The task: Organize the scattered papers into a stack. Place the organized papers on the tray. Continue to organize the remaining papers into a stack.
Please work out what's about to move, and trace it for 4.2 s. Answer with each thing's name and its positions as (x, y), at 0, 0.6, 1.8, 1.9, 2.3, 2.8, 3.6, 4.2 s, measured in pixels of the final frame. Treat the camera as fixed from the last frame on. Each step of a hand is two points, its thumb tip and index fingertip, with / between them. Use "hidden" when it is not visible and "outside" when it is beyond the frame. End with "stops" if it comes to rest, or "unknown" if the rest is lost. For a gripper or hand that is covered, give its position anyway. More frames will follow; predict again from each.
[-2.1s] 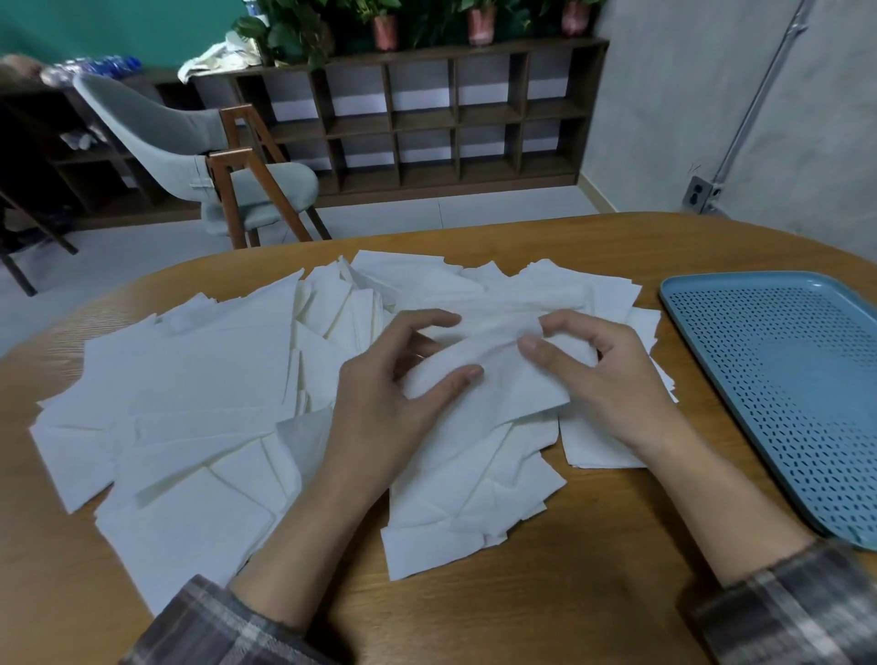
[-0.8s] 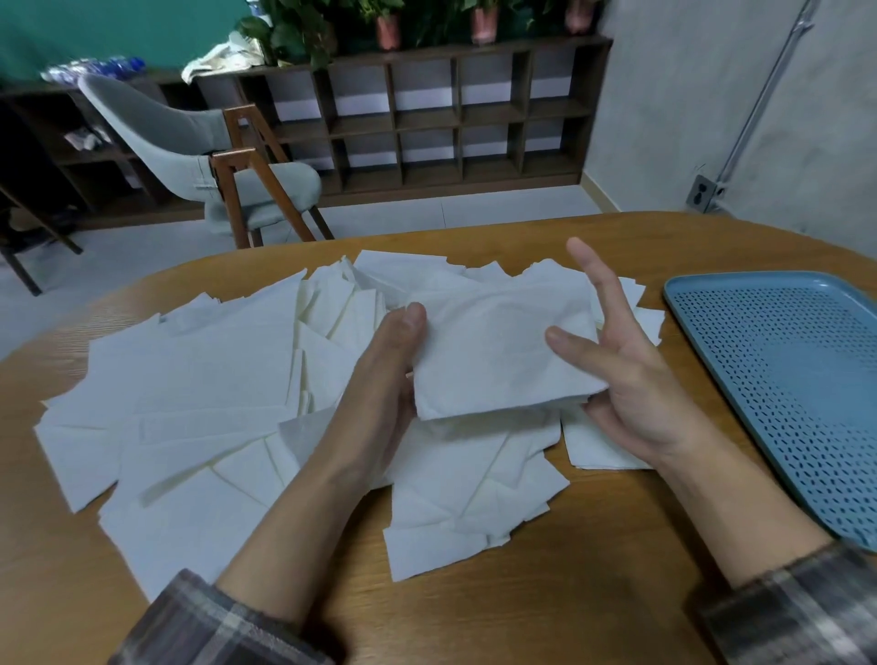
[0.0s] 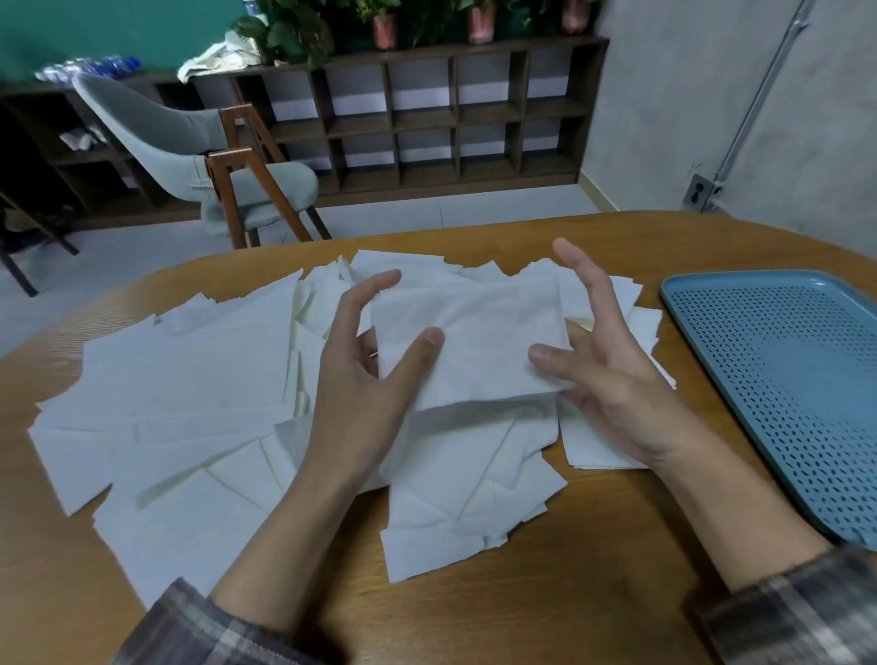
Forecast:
stack of white paper napkins: (471, 343) (484, 359) (680, 327) (702, 317) (705, 310) (703, 317) (697, 321) (756, 302)
left hand: (436, 331)/(401, 275) (437, 349)/(467, 347) (733, 321)/(727, 284) (741, 309)/(735, 268) (738, 292)/(714, 263) (722, 293)/(696, 272) (736, 318)/(713, 276) (679, 298)/(684, 241)
right hand: (524, 353)/(553, 245) (512, 372)/(502, 323) (779, 337)/(789, 284) (801, 320)/(811, 267) (787, 301)/(786, 257) (783, 303)/(776, 264) (754, 300)/(752, 263) (681, 283)/(684, 231)

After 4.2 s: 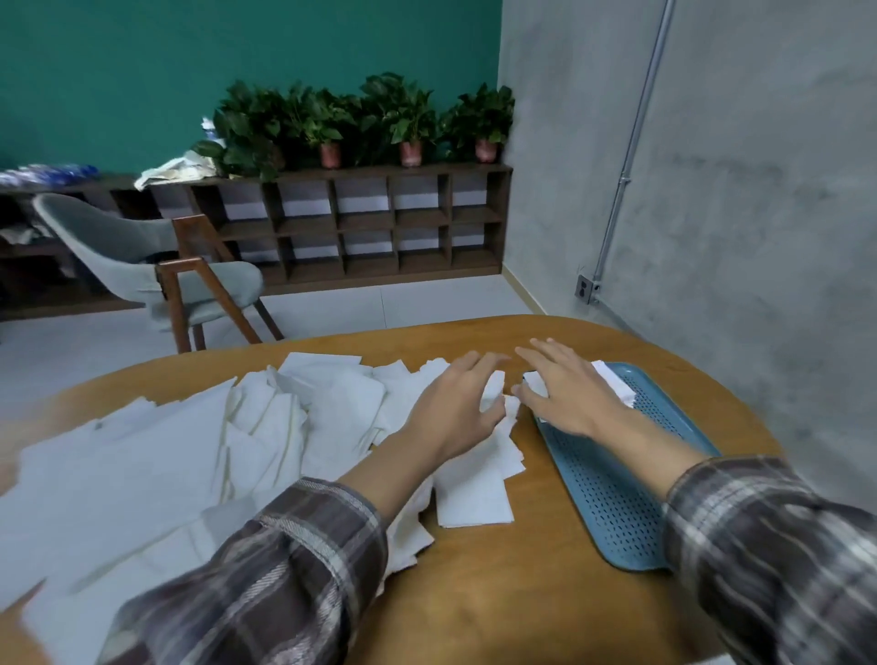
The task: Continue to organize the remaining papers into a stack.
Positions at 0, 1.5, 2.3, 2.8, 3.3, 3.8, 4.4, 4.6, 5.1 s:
stack of white paper napkins: hidden (343, 476) (344, 459) (344, 458) (381, 439) (366, 444) (351, 469) stops
white paper napkin: hidden hidden hidden (354, 517) (376, 505) (358, 479) (348, 486) (348, 482) hidden
left hand: (503, 396)/(505, 356) (329, 466)/(316, 488) (314, 445)/(323, 452) (320, 447)/(297, 416) (371, 535)/(360, 507) (340, 469)/(341, 469) (333, 463)/(326, 463) (325, 454)/(325, 457) (329, 454)/(312, 430)
right hand: (513, 382)/(517, 344) (358, 471)/(349, 458) (366, 448)/(365, 430) (362, 451)/(361, 413) (403, 429)/(390, 413) (374, 430)/(362, 441) (367, 443)/(365, 449) (370, 439)/(367, 444) (373, 451)/(357, 452)

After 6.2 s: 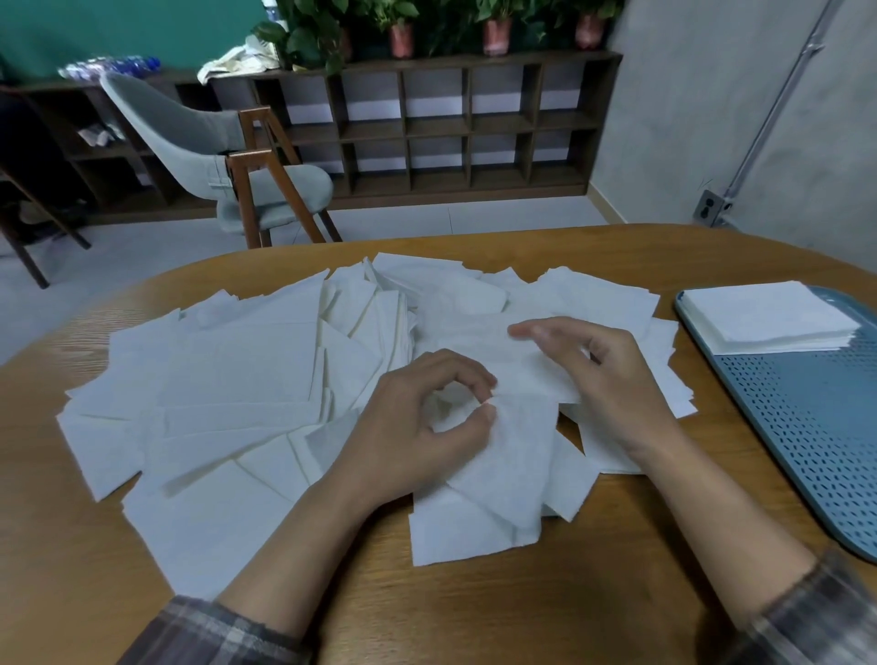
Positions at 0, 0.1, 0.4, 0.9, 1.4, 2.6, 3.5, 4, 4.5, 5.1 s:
stack of white paper napkins: (510, 359) (533, 359) (523, 367) (480, 391) (487, 380) (496, 375) (492, 374) (504, 373) (490, 368) (492, 374)
white paper napkin: (504, 455) (500, 433) (516, 402) (480, 402) hidden hidden hidden hidden hidden hidden
white paper napkin: hidden hidden hidden (549, 466) (549, 466) (492, 393) hidden hidden hidden hidden
white paper napkin: hidden hidden hidden hidden hidden (503, 521) (503, 521) (504, 516) (499, 461) (527, 470)
left hand: (486, 407)/(486, 402) (480, 397)/(479, 395) (466, 374)/(471, 371) (449, 357)/(450, 350) (450, 355)/(450, 325) (463, 376)/(463, 345) (451, 355)/(448, 316) (534, 509)/(523, 451) (484, 425)/(492, 413) (508, 480)/(509, 463)
right hand: (533, 326)/(511, 334) (553, 308)/(509, 337) (590, 321)/(498, 343) (501, 366)/(492, 346) (511, 358)/(516, 313) (529, 332)/(505, 348) (521, 348)/(541, 284) (534, 357)/(510, 346) (524, 347)/(507, 348) (512, 370)/(502, 353)

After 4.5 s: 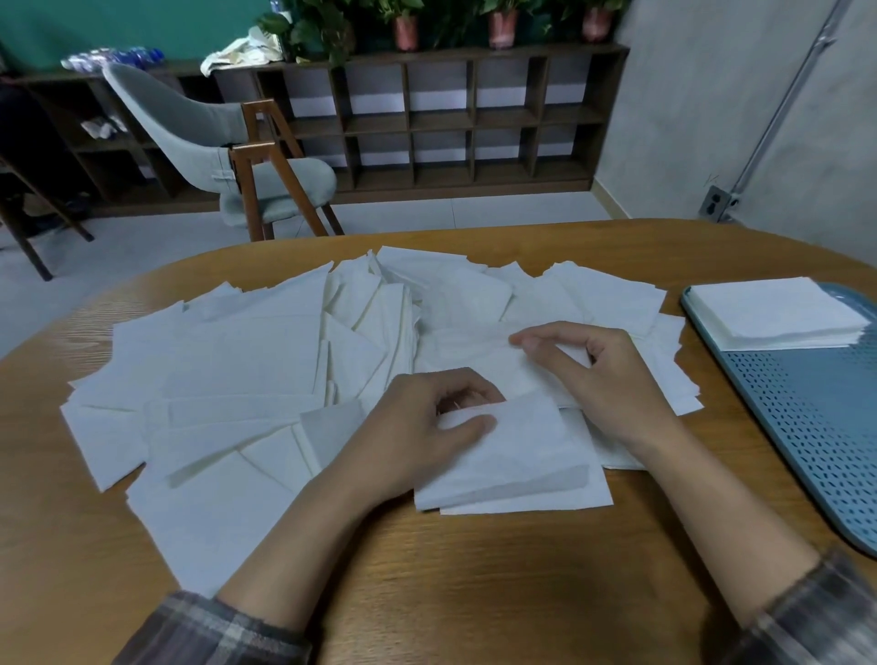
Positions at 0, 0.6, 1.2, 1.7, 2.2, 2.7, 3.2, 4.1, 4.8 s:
stack of white paper napkins: (496, 362) (498, 368) (505, 363) (496, 386) (487, 384) (496, 375) (509, 361) (488, 387) (485, 387)
white paper napkin: (504, 455) (533, 464) (502, 415) (491, 411) (481, 406) hidden hidden hidden hidden
white paper napkin: hidden hidden (526, 477) (526, 477) (526, 477) (526, 477) (526, 477) (489, 403) hidden
left hand: (490, 419)/(497, 407) (513, 474)/(515, 457) (472, 380)/(475, 384) (467, 365)/(467, 355) (467, 360)/(463, 349) (462, 353)/(461, 324) (529, 517)/(522, 468) (457, 356)/(460, 357) (456, 349)/(446, 338)
right hand: (530, 341)/(513, 342) (518, 364)/(508, 347) (522, 342)/(502, 355) (510, 371)/(505, 334) (496, 375)/(501, 303) (524, 355)/(515, 317) (537, 352)/(520, 345) (511, 372)/(496, 357) (512, 366)/(505, 310)

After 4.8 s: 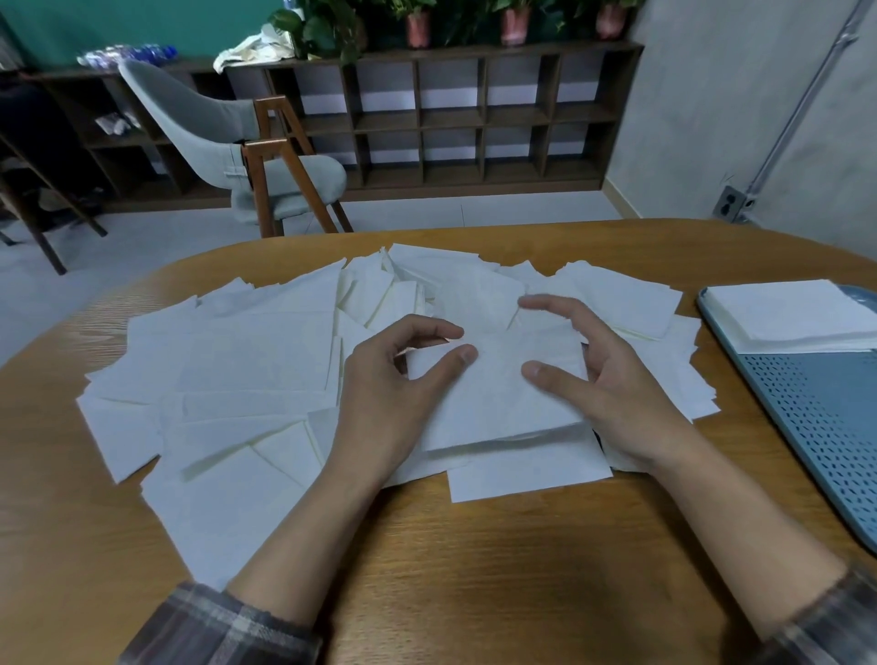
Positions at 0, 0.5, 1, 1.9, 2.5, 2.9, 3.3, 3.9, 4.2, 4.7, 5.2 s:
stack of white paper napkins: (499, 387) (501, 378) (525, 357) (506, 385) (508, 385) (509, 380) (532, 362) (538, 350) (533, 345) (519, 364) (498, 398)
white paper napkin: (529, 469) (529, 469) (529, 469) (508, 399) hidden hidden hidden hidden hidden hidden hidden
white paper napkin: hidden hidden hidden hidden (431, 461) (431, 461) (430, 455) (493, 486) (490, 483) (503, 421) (496, 412)
left hand: (470, 348)/(460, 337) (472, 355)/(462, 320) (509, 395)/(490, 348) (481, 363)/(483, 352) (474, 347)/(462, 327) (466, 352)/(466, 325) (462, 424)/(459, 390) (516, 454)/(523, 407) (504, 454)/(497, 428) (495, 386)/(484, 356) (489, 370)/(470, 340)
right hand: (526, 366)/(520, 309) (528, 374)/(509, 343) (557, 352)/(537, 320) (530, 362)/(517, 348) (530, 356)/(529, 286) (529, 368)/(519, 336) (573, 355)/(545, 335) (582, 347)/(554, 324) (572, 340)/(547, 321) (522, 359)/(515, 360) (504, 376)/(503, 309)

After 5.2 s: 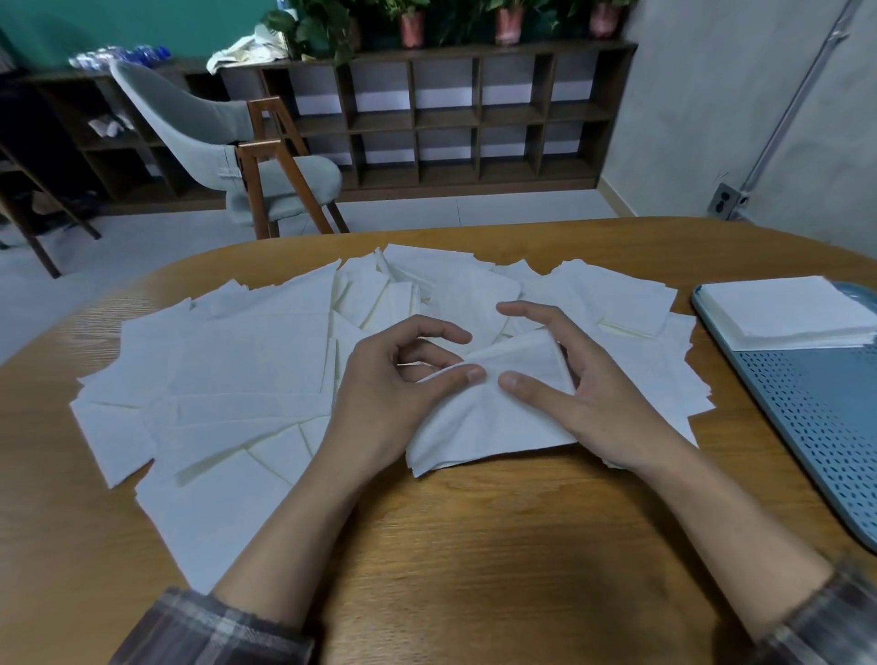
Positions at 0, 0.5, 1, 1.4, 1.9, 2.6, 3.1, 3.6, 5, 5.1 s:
stack of white paper napkins: (493, 398) (494, 402) (507, 382) (577, 348) (612, 341) (593, 348) (587, 340) (568, 383) (585, 359) (585, 358)
white paper napkin: hidden hidden (640, 444) (640, 444) (654, 435) (609, 434) (592, 405) (578, 389) hidden hidden
white paper napkin: hidden hidden hidden hidden hidden hidden (574, 471) (574, 471) (601, 438) (608, 436)
left hand: (484, 370)/(465, 339) (491, 375)/(473, 345) (464, 349)/(462, 329) (527, 379)/(527, 357) (613, 451)/(608, 442) (591, 456)/(579, 448) (539, 392)/(556, 395) (535, 350)/(532, 331) (589, 454)/(582, 441) (585, 452)/(582, 448)
right hand: (499, 376)/(498, 308) (503, 368)/(496, 309) (533, 347)/(536, 291) (604, 340)/(582, 322) (647, 343)/(628, 322) (628, 352)/(602, 324) (624, 341)/(598, 327) (599, 357)/(585, 339) (613, 359)/(598, 333) (616, 358)/(599, 332)

